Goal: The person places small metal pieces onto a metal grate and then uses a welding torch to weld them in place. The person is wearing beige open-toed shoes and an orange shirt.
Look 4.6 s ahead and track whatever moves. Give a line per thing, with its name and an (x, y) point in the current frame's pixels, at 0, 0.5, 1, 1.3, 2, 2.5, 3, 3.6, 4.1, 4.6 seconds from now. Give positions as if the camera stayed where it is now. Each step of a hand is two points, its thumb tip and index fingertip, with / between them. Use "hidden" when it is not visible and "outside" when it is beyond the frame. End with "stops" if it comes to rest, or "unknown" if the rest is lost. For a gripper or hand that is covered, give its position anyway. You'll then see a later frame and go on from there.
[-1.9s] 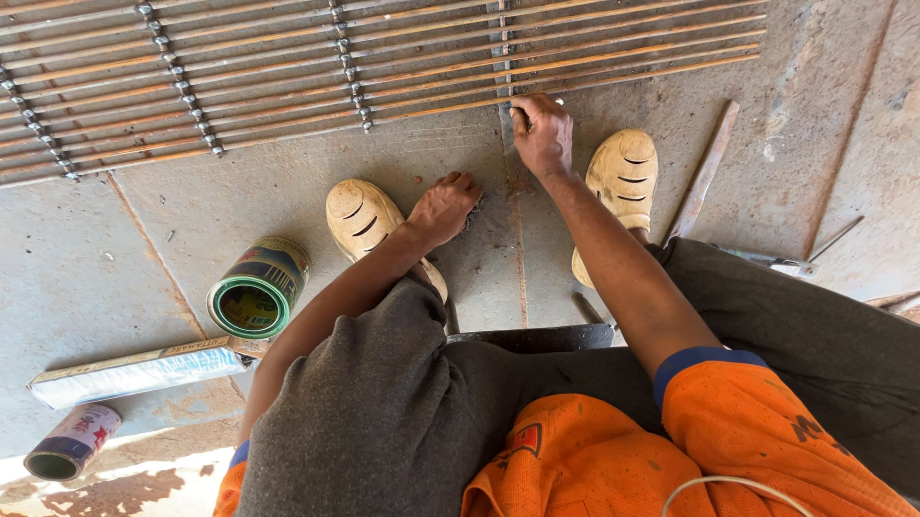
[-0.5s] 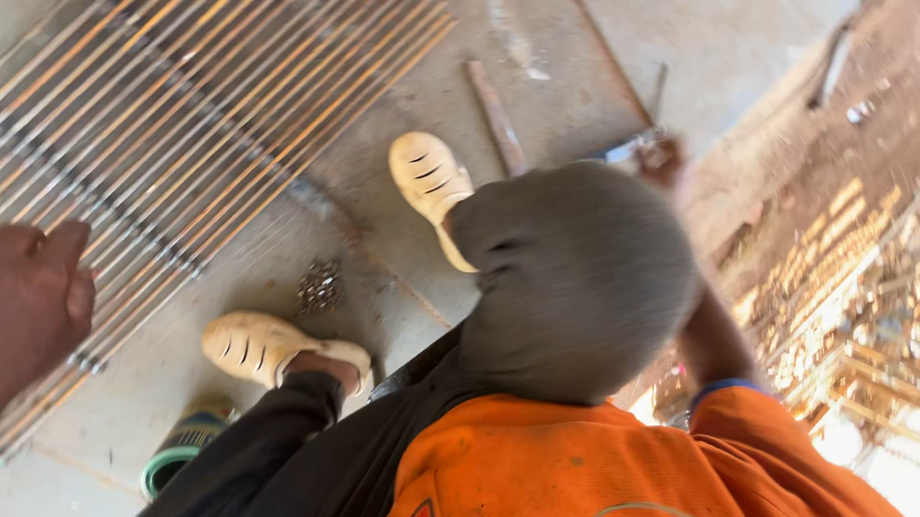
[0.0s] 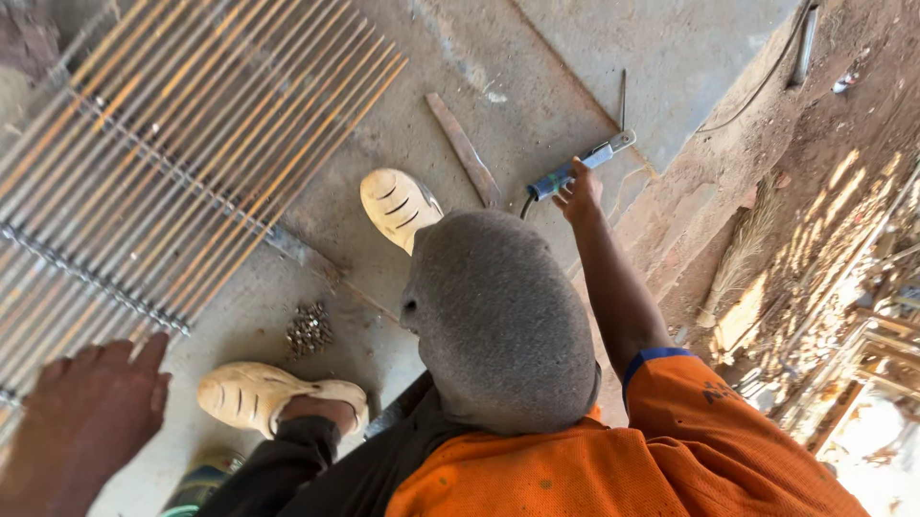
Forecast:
blue welding electrode holder: (582, 164) (606, 100) (320, 60) (272, 120) (265, 127) (258, 125) (258, 126) stops
left hand: (164, 380)/(154, 341) (201, 345)/(210, 312) (372, 156)/(321, 128) (339, 162)/(301, 153) (318, 168)/(288, 166) stops
right hand: (573, 143)/(563, 158) (615, 127)/(586, 117) (377, 150)/(358, 36) (340, 178)/(290, 99) (325, 176)/(274, 111) (320, 172)/(265, 108) (324, 172)/(267, 110) (319, 179)/(257, 108) (322, 174)/(268, 110) (308, 172)/(259, 113)

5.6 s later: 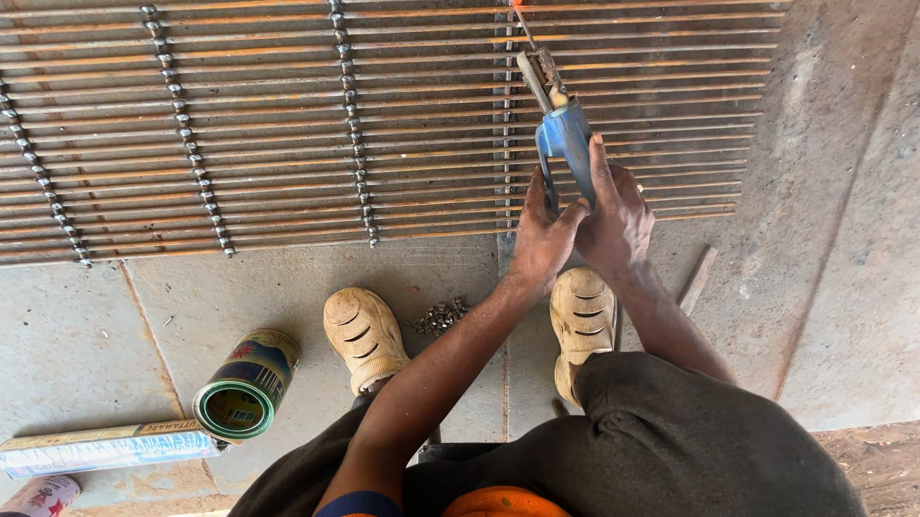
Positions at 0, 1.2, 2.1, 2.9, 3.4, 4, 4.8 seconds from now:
blue welding electrode holder: (563, 124) (558, 125) (564, 133) (561, 134) (558, 135) (567, 144) (564, 141)
left hand: (584, 207)/(552, 166) (578, 204)/(543, 163) (585, 216)/(556, 176) (581, 215)/(556, 169) (580, 212)/(555, 168) (587, 225)/(563, 183) (588, 217)/(554, 177)
right hand: (578, 197)/(603, 137) (581, 202)/(589, 136) (577, 203)/(604, 148) (567, 208)/(599, 146) (571, 203)/(595, 143) (577, 205)/(606, 157) (575, 219)/(601, 153)

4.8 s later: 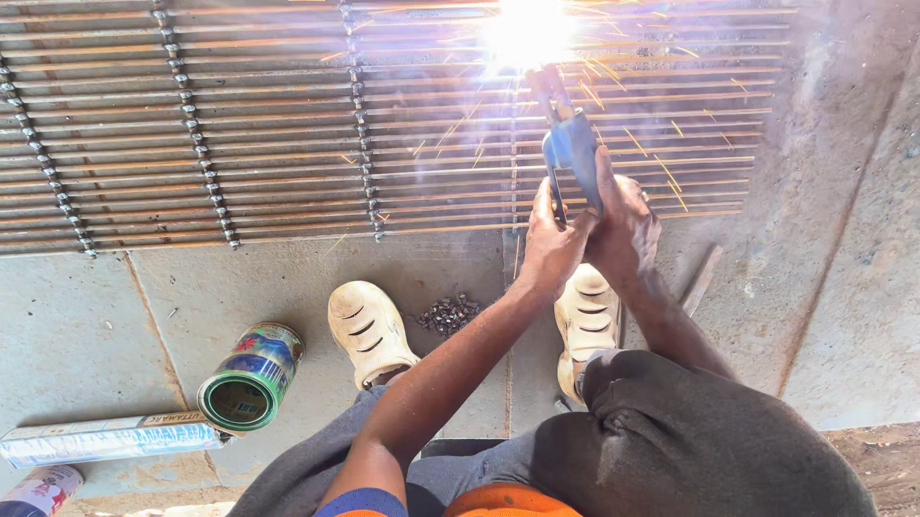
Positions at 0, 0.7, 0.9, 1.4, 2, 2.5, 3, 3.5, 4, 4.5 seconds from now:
left hand: (593, 214)/(560, 173) (588, 210)/(562, 173) (585, 213)/(566, 173) (599, 221)/(574, 187) (596, 226)/(570, 189) (597, 224)/(572, 184) (593, 222)/(566, 185) (592, 220)/(570, 185) (601, 232)/(578, 198) (598, 234)/(567, 197)

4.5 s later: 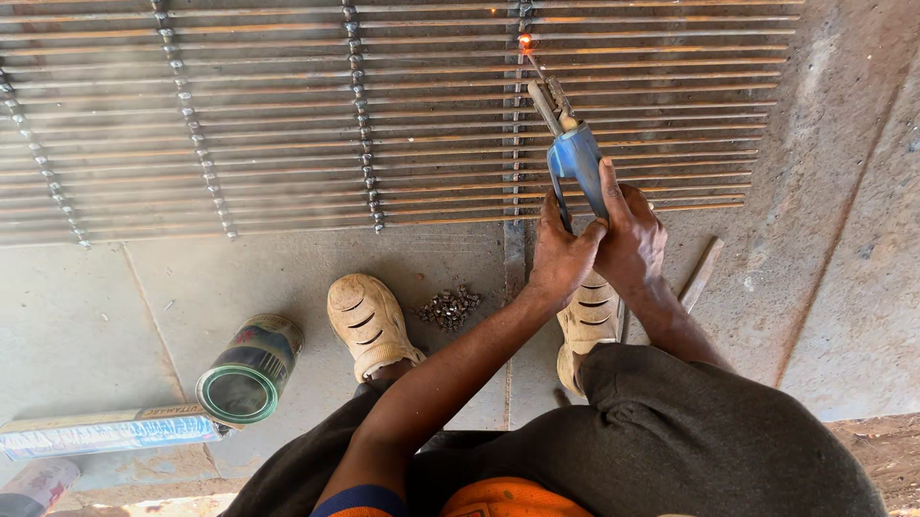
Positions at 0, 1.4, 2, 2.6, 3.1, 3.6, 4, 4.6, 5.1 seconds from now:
blue welding electrode holder: (572, 146) (568, 145) (576, 156) (570, 157) (571, 154) (567, 155) (564, 153) (571, 166) (571, 165)
left hand: (599, 226)/(568, 189) (597, 223)/(560, 187) (605, 231)/(572, 193) (599, 233)/(564, 194) (599, 231)/(556, 192) (596, 229)/(553, 193) (593, 227)/(556, 190) (601, 238)/(560, 205) (600, 240)/(550, 207)
right hand: (588, 214)/(613, 158) (585, 211)/(604, 156) (602, 220)/(617, 170) (591, 222)/(610, 167) (584, 222)/(608, 166) (588, 219)/(605, 164) (590, 221)/(601, 163) (598, 230)/(609, 178) (593, 227)/(607, 175)

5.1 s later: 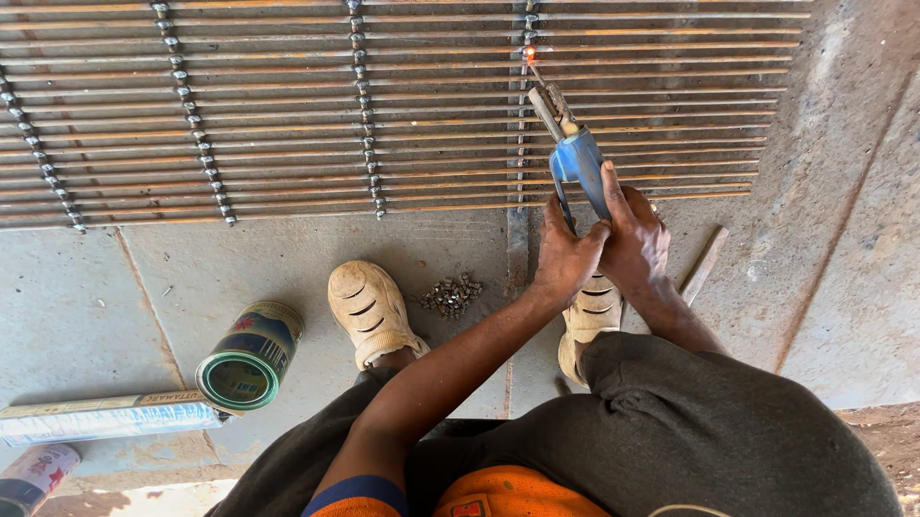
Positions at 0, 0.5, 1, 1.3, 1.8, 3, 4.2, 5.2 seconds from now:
left hand: (604, 228)/(553, 195) (602, 228)/(564, 188) (600, 224)/(568, 190) (600, 224)/(565, 188) (606, 232)/(565, 200) (602, 233)/(558, 199) (605, 240)/(565, 210) (604, 241)/(559, 208)
right hand: (596, 215)/(612, 162) (591, 218)/(612, 161) (594, 217)/(608, 159) (594, 219)/(606, 160) (591, 223)/(617, 169) (587, 225)/(609, 167) (590, 228)/(614, 181) (586, 236)/(609, 180)

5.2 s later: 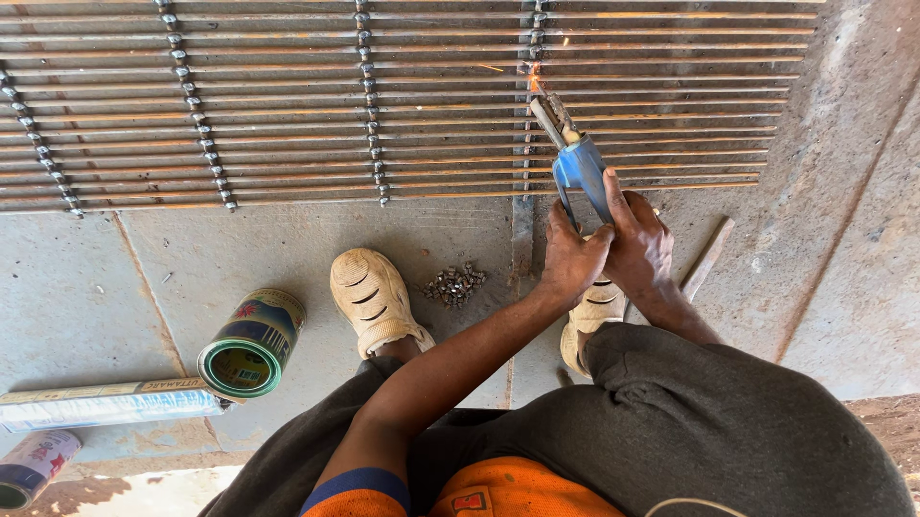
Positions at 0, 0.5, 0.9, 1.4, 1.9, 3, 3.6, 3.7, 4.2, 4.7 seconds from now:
blue welding electrode holder: (576, 158) (575, 157) (573, 156) (584, 169) (576, 170) (574, 168) (570, 168) (569, 168) (579, 179) (576, 178)
left hand: (608, 231)/(562, 198) (606, 230)/(571, 198) (604, 228)/(565, 197) (614, 238)/(578, 210) (609, 238)/(563, 210) (607, 230)/(576, 206) (604, 231)/(572, 207) (604, 229)/(572, 206) (612, 243)/(574, 217) (608, 242)/(569, 217)
right hand: (590, 226)/(615, 169) (590, 227)/(612, 169) (589, 226)/(609, 167) (594, 230)/(623, 179) (586, 231)/(615, 182) (587, 234)/(610, 178) (585, 233)/(607, 177) (585, 233)/(607, 178) (593, 242)/(615, 188) (586, 241)/(612, 185)

